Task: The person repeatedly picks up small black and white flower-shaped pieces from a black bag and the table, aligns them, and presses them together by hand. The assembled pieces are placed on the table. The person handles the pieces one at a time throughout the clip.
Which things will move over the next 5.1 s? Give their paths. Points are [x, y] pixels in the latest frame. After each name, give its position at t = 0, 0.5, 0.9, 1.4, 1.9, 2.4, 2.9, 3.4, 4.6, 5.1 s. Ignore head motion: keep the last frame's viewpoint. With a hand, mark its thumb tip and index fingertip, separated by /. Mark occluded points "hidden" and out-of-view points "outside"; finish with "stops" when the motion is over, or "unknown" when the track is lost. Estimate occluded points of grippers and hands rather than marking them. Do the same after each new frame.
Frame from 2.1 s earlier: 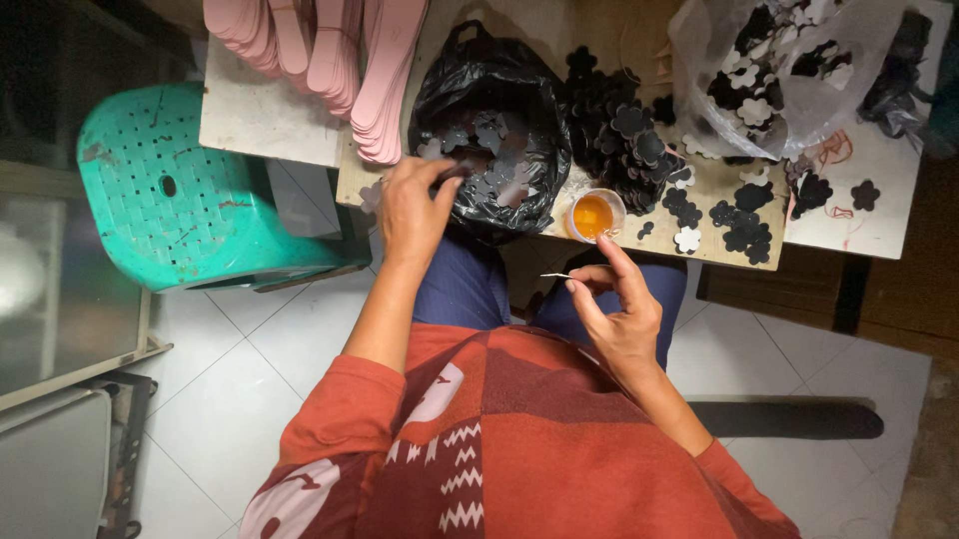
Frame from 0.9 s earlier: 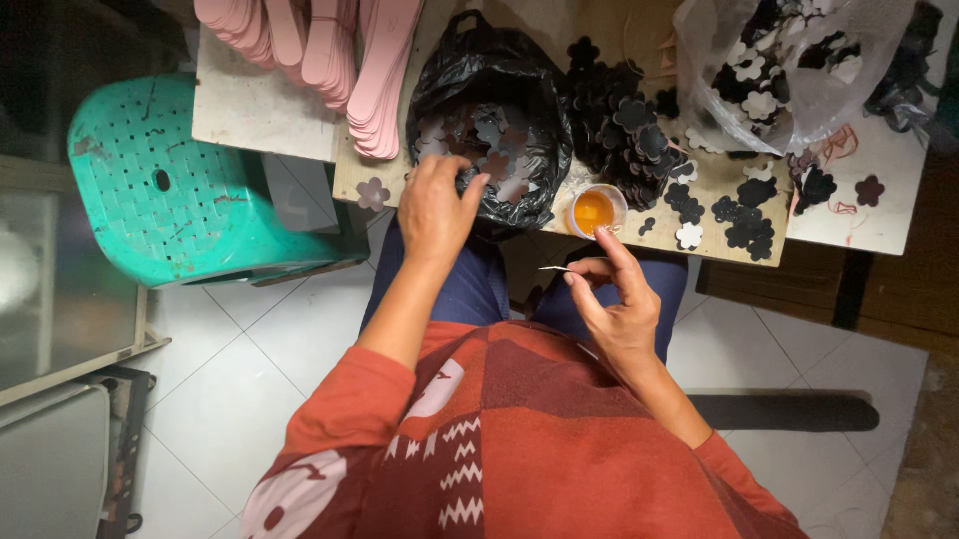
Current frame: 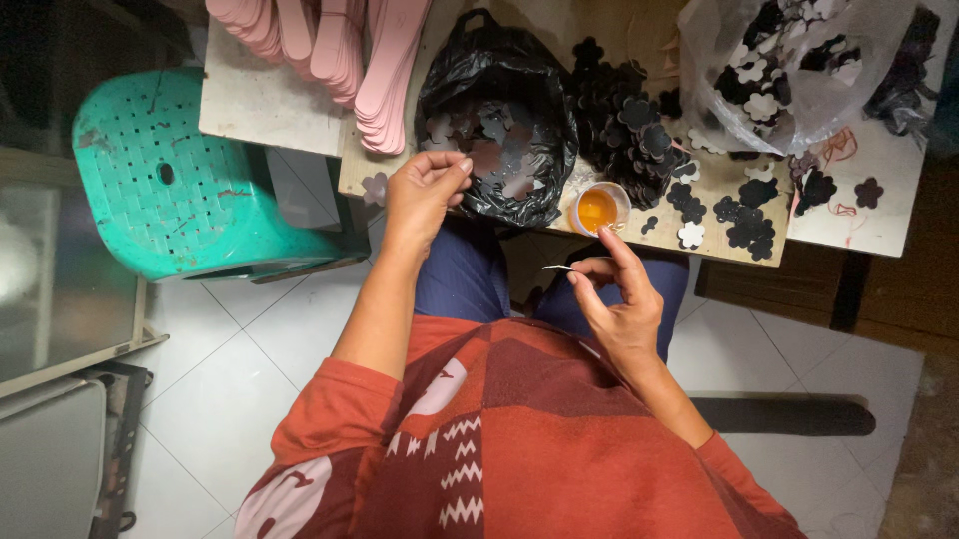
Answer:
small black flower cutout with white back: [557, 266] [556, 275] [559, 277] [558, 282] [591, 253] [558, 298] [555, 307] stops
brown flower cutout with dark grey back: [482, 156] [462, 186] [446, 209] stops
brown flower cutout: hidden hidden hidden [513, 212] [550, 281] [543, 298] [545, 302] [549, 302] [549, 290] [552, 292]
left hand: [469, 161]/[464, 160] [477, 179]/[469, 164] [505, 181]/[492, 161] [516, 223]/[510, 210] [540, 276]/[551, 255] [524, 272]/[547, 263] [532, 280]/[550, 271] [535, 278]/[552, 269] [546, 297]/[541, 259] [546, 299]/[537, 262]
right hand: [575, 275]/[607, 228] [574, 285]/[604, 236] [579, 286]/[607, 238] [573, 294]/[604, 235] [611, 258]/[634, 212] [581, 303]/[600, 245] [578, 310]/[593, 250] [573, 309]/[590, 248] [560, 310]/[579, 254] [563, 311]/[581, 252]

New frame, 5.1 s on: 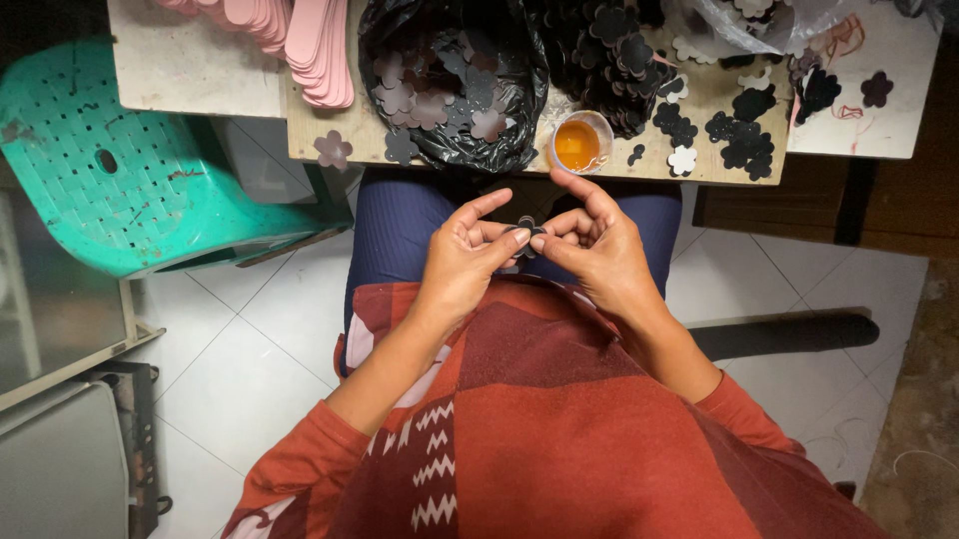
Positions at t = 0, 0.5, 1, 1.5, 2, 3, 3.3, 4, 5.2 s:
small black flower cutout with white back: [526, 237] [529, 228] [530, 234] [537, 247] [582, 201] hidden hidden hidden hidden
brown flower cutout: [526, 225] [530, 219] [533, 248] [536, 257] [577, 206] hidden hidden hidden hidden
left hand: [520, 233]/[507, 193] [523, 240]/[504, 188] [525, 248]/[518, 206] [528, 241]/[523, 214] [501, 209]/[507, 195] [495, 271]/[500, 253] [493, 271]/[495, 250] [508, 269]/[509, 249] [551, 240]/[554, 218]
right hand: [539, 243]/[555, 173] [541, 240]/[558, 174] [545, 227]/[561, 175] [553, 236]/[562, 181] [606, 210]/[622, 155] [634, 79]/outside [624, 93]/[669, 0] [747, 72]/[725, 60] [763, 95]/[801, 63]

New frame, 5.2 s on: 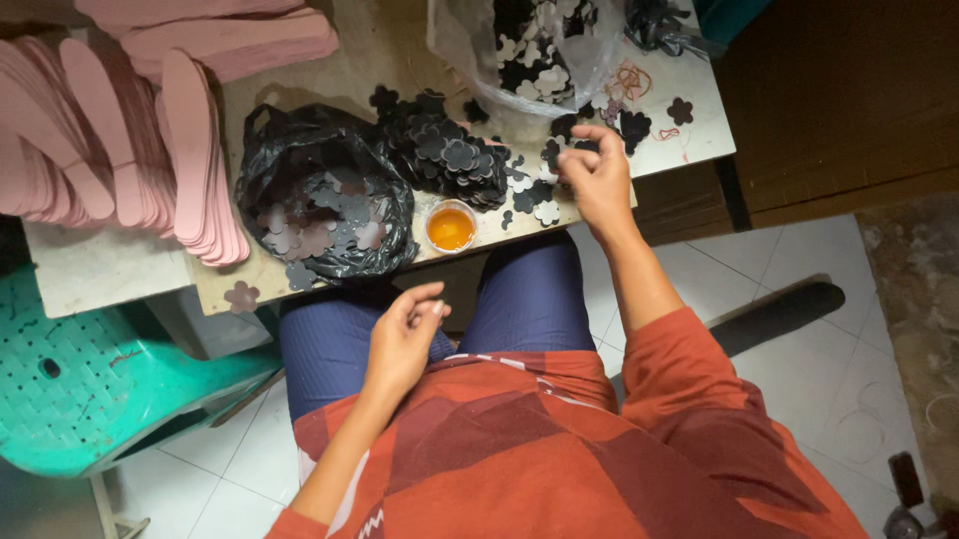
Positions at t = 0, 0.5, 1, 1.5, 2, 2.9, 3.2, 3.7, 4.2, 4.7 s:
small black flower cutout with white back: [569, 156] [479, 256] [456, 315] [441, 333] [424, 342] [428, 358] [419, 351] [394, 345] [417, 339] [426, 329]
left hand: [439, 307]/[439, 287] [478, 260]/[475, 238] [439, 311]/[445, 297] [424, 334]/[432, 319] [412, 339]/[421, 332] [413, 353]/[421, 337] [402, 354]/[391, 326] [382, 349]/[365, 325] [398, 338]/[396, 317] [405, 334]/[417, 322]
right hand: [555, 147]/[573, 118] [494, 267]/[499, 218] [460, 343]/[460, 263] [451, 338]/[465, 275] [438, 341]/[450, 285] [444, 355]/[451, 304] [437, 373]/[442, 334] [413, 393]/[416, 331] [432, 341]/[451, 282] [438, 336]/[465, 278]

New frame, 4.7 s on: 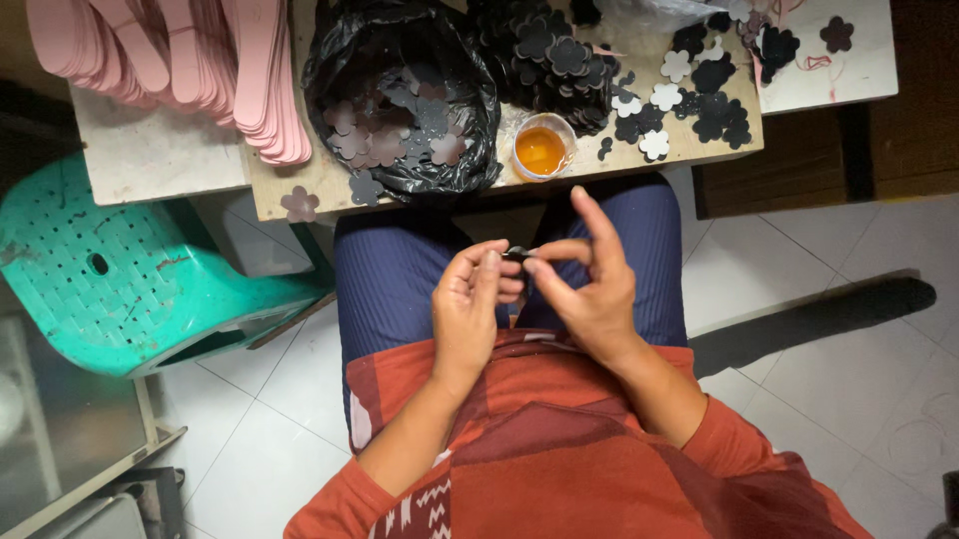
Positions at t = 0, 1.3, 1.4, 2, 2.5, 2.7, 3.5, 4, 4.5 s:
small black flower cutout with white back: [517, 255] [484, 247] [485, 248] [492, 249] [505, 253] [505, 255] [511, 260] [532, 279] [533, 278]
left hand: [490, 260]/[502, 248] [479, 252]/[473, 224] [481, 253]/[475, 227] [484, 254]/[479, 227] [492, 261]/[484, 227] [493, 263]/[488, 228] [494, 266]/[484, 228] [517, 278]/[511, 237] [523, 275]/[518, 240]
right hand: [532, 264]/[581, 192] [525, 177]/[553, 145] [527, 190]/[556, 158] [533, 214]/[561, 185] [536, 276]/[522, 257] [533, 275]/[521, 254] [567, 256]/[556, 239] [547, 268]/[545, 221] [550, 273]/[554, 220]

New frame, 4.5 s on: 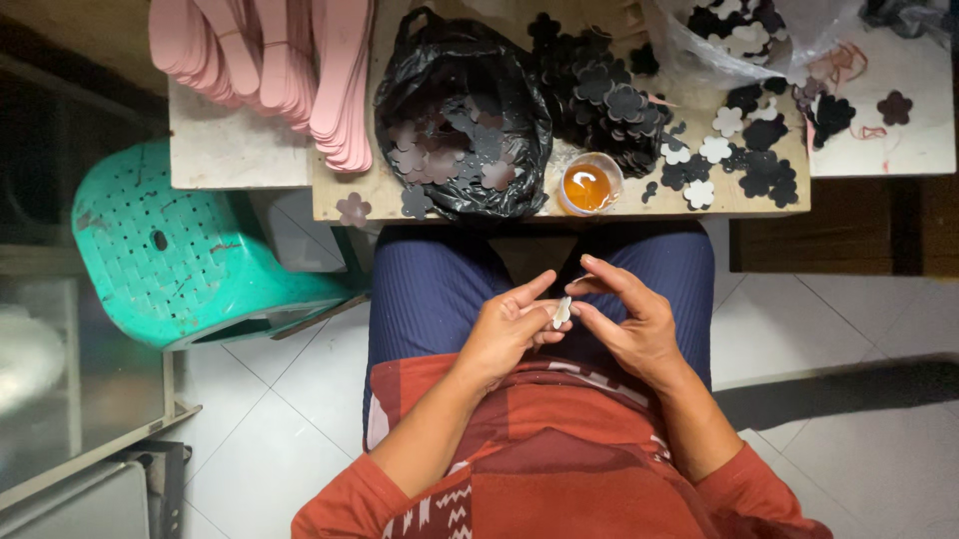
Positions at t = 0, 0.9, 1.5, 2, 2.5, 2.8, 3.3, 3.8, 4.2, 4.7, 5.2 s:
small black flower cutout with white back: [560, 311] [545, 291] [546, 280] [547, 281] [547, 276] stops
brown flower cutout with dark grey back: hidden hidden hidden hidden hidden hidden hidden hidden [425, 146] [403, 135] hidden
left hand: [550, 307]/[549, 272] [413, 213]/[409, 204] [401, 213]/[411, 204] [405, 213]/[417, 208] [407, 142]/[397, 130] [425, 163]/[397, 134] [402, 134]/[390, 130] [414, 142]/[408, 130] [429, 163]/[412, 145] [401, 141]/[353, 85] [409, 134]/[409, 122]
right hand: [578, 309]/[589, 258] [560, 292]/[570, 249] [560, 283]/[570, 238] [561, 283]/[571, 238] [559, 277]/[568, 233] [558, 272]/[567, 228] [557, 273]/[567, 228] [555, 275]/[564, 230] stops

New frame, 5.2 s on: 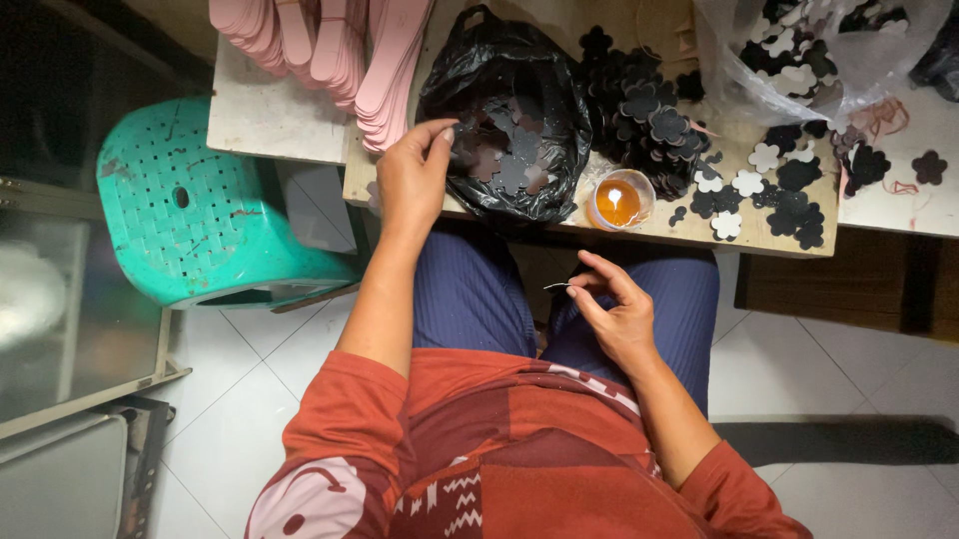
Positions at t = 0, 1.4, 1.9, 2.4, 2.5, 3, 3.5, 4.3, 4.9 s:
small black flower cutout with white back: [557, 284] [563, 285] [564, 289] [558, 319] [557, 319] [547, 334] [543, 341] [540, 343] [538, 334]
brown flower cutout: hidden [475, 144] [483, 227] [541, 317] [536, 318] [538, 327] [539, 336] stops
left hand: [449, 128]/[450, 117] [462, 127]/[471, 134] [489, 223]/[458, 177] [528, 311]/[538, 298] [523, 313]/[538, 299] [515, 303]/[542, 315] [521, 310]/[546, 323] [528, 319]/[547, 327] [534, 332]/[541, 309]
right hand: [568, 284]/[580, 243] [573, 285]/[585, 245] [577, 294]/[595, 254] [579, 320]/[589, 278] [580, 321]/[590, 280] [567, 334]/[576, 287] [564, 337]/[571, 289] [557, 338]/[571, 287] [574, 319]/[601, 270]

